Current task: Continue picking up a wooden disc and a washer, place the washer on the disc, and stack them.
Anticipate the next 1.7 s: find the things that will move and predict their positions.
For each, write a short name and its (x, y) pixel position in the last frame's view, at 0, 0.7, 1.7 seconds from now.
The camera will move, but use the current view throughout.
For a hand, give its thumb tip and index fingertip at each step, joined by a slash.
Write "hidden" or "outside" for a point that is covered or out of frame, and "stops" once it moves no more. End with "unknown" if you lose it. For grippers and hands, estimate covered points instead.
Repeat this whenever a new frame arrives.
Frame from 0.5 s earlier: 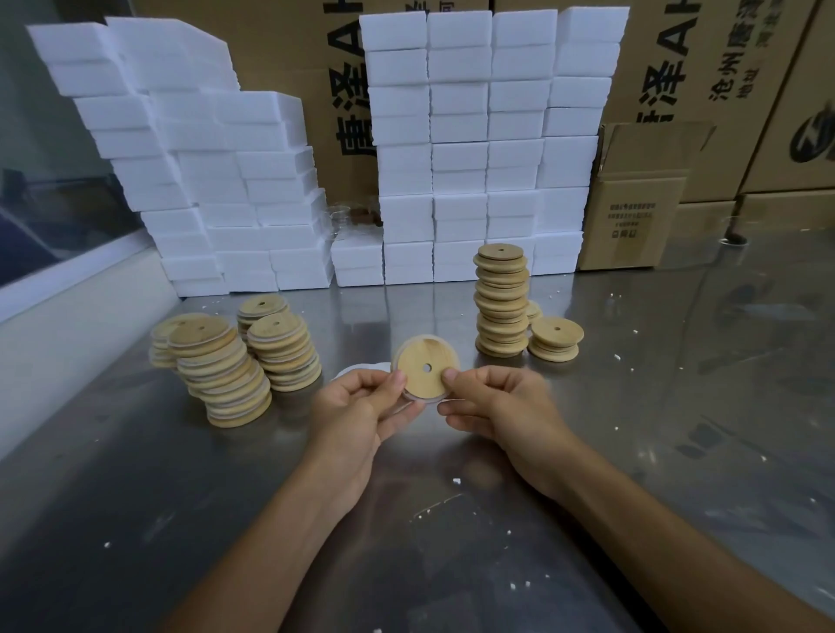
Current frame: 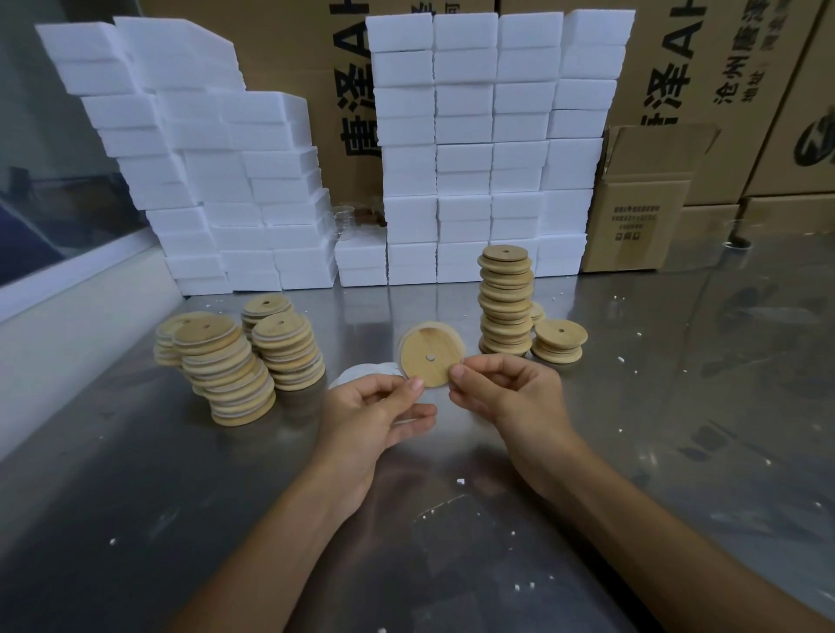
wooden disc with white washer: (431, 355) (323, 298) (202, 321)
left hand: (419, 383)/(420, 390) (322, 326)/(317, 332) (217, 323)/(217, 332)
right hand: (452, 374)/(457, 371) (438, 391)/(434, 403) (436, 396)/(433, 409)

